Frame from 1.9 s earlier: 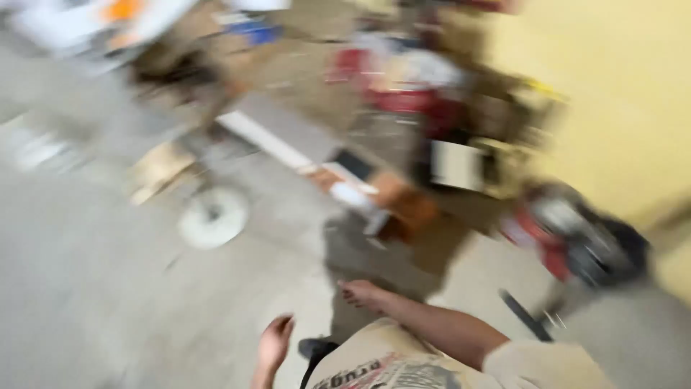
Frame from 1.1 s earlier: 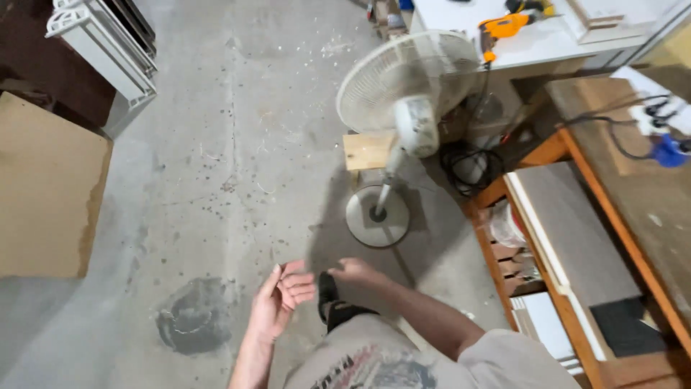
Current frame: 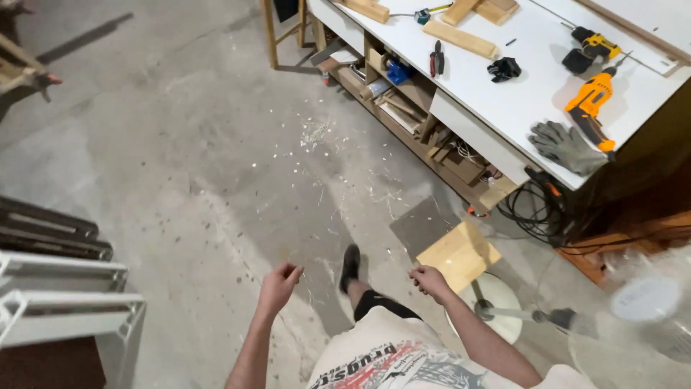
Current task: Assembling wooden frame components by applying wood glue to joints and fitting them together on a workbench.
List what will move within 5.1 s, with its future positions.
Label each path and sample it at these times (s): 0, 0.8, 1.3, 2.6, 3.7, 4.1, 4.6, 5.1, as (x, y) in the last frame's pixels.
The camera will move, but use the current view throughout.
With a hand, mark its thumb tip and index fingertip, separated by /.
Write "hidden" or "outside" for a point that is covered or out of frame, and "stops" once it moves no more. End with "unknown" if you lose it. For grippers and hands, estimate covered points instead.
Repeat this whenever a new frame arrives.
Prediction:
slotted wooden leg: (365, 9) (365, 9) (365, 9) (351, 20) outside outside outside outside
left hand: (301, 269)/(300, 274) (283, 104)/(282, 111) (304, 28)/(303, 34) outside outside outside outside outside
right hand: (411, 273)/(411, 277) (355, 112)/(354, 117) (354, 54)/(353, 65) (355, 6)/(362, 18) outside outside outside outside

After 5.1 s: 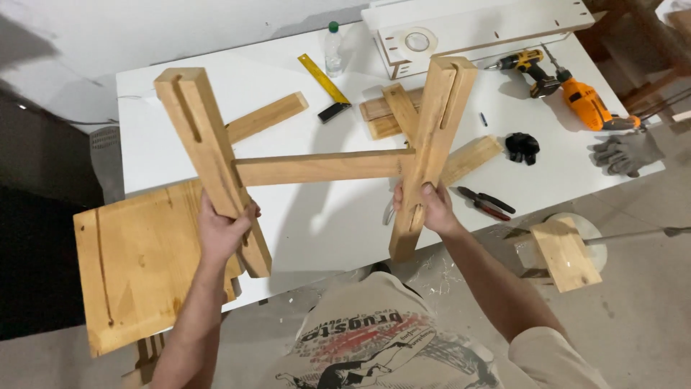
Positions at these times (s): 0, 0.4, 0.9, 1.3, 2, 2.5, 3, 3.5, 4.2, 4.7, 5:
wooden leg with attached crossbar: (227, 176) (212, 186) (213, 191) (215, 186) (240, 169) (239, 129) (225, 129) (222, 119) (256, 180) (269, 189) (277, 190)
slotted wooden leg: (428, 162) (438, 165) (443, 172) (440, 170) (415, 153) (356, 142) (322, 196) (362, 154) (354, 184) (358, 190) (358, 191)
left hand: (252, 214)/(229, 191) (249, 222)/(222, 199) (254, 228)/(223, 203) (253, 228)/(226, 205) (260, 192)/(245, 175) (269, 160)/(232, 160) (232, 160)/(211, 160) (221, 155)/(198, 149) (292, 195)/(274, 211) (301, 215)/(288, 222) (305, 219)/(295, 223)
right hand: (423, 182)/(404, 182) (431, 192)/(404, 192) (434, 202)/(406, 203) (434, 198)/(407, 201) (423, 181)/(396, 186) (351, 187)/(351, 187) (310, 218)/(314, 237) (349, 147)/(361, 163) (349, 182)/(356, 174) (354, 193)/(362, 185) (353, 176)/(357, 167)

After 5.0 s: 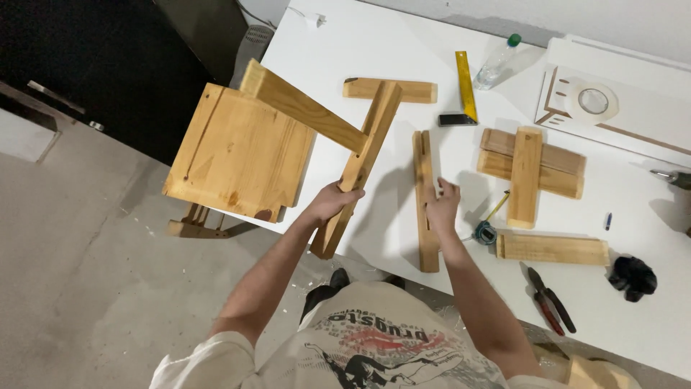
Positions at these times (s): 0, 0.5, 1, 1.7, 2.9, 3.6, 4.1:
wooden leg with attached crossbar: (360, 155) (359, 148) (363, 160) (370, 149) (361, 135) stops
slotted wooden leg: (425, 201) (414, 225) (414, 225) (423, 191) (439, 218) stops
left hand: (365, 194)/(354, 191) (367, 184)/(341, 178) (359, 194)/(338, 186) (350, 167)/(335, 150) (342, 155)/(329, 140) (391, 289)/(378, 295) (384, 266)/(375, 267)
right hand: (431, 185)/(440, 180) (395, 143)/(408, 145) (385, 165)/(418, 123) (416, 251)/(438, 239) (428, 292)/(429, 292) (445, 273)/(440, 274) (435, 265)/(437, 265)

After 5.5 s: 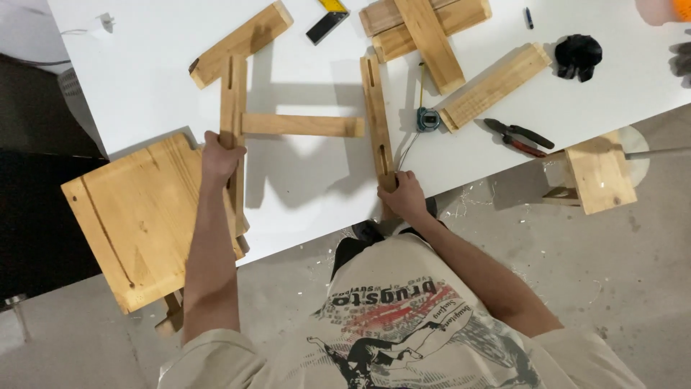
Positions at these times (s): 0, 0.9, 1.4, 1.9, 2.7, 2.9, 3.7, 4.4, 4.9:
wooden leg with attached crossbar: (235, 129) (227, 174) (278, 159) (261, 168) (272, 157) (279, 156) stops
left hand: (242, 152)/(222, 143) (245, 192)/(232, 191) (290, 164)/(283, 163) (270, 176)/(257, 177) (276, 174)/(258, 169) (306, 173)/(268, 157) outside outside outside
right hand: (379, 190)/(397, 177) (394, 176)/(391, 155) (385, 179)/(400, 158) (397, 175)/(400, 163) (409, 171)/(405, 176) (407, 173)/(411, 195) outside (109, 384)/(129, 375) outside

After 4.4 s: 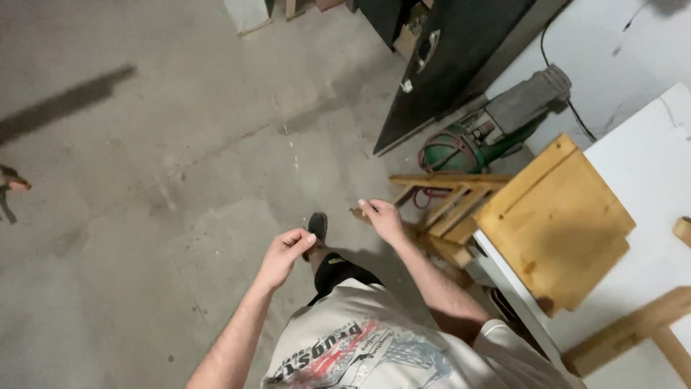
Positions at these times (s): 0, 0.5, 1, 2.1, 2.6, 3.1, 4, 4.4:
red glue bottle: hidden hidden hidden outside outside outside (288, 67) (322, 180)
small white glue cap: hidden hidden hidden hidden hidden hidden (291, 98) (324, 212)
dark cabinet door with brown inner face: (380, 16) (380, 16) outside hidden hidden hidden hidden hidden
left hand: (316, 236)/(315, 247) (258, 64)/(255, 76) outside unknown
right hand: (359, 202)/(363, 213) outside outside outside outside outside (294, 76)/(295, 94) (323, 188)/(328, 210)

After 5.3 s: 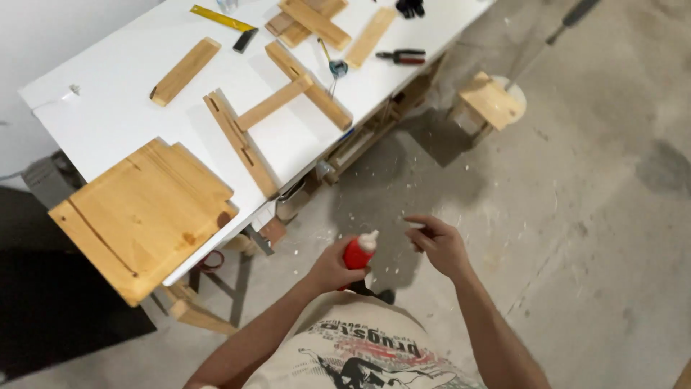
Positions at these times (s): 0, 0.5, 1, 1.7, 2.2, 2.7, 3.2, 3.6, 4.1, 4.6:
wooden leg with attached crossbar: (241, 135) (241, 135) (241, 135) (241, 135) (241, 138) (253, 106) (256, 82) (252, 81) (252, 80) (257, 98)
red glue bottle: (358, 253) (387, 113) (391, 43) (393, 23) (367, 13) outside outside outside outside outside
small white glue cap: (413, 225) (431, 74) (451, 12) (440, 8) stops
left hand: (368, 272)/(363, 243) (405, 118)/(387, 106) (406, 47)/(385, 40) (412, 2)/(386, 4) (296, 108)/(290, 96) (277, 87)/(262, 65) (257, 74)/(250, 70) (256, 73)/(249, 68) (256, 74)/(249, 70) (281, 72)/(273, 66)
right hand: (409, 232)/(406, 221) (437, 70)/(427, 73) (447, 18)/(450, 16) (385, 26)/(376, 52) (361, 5)/(357, 9) outside outside outside outside (217, 1)/outside

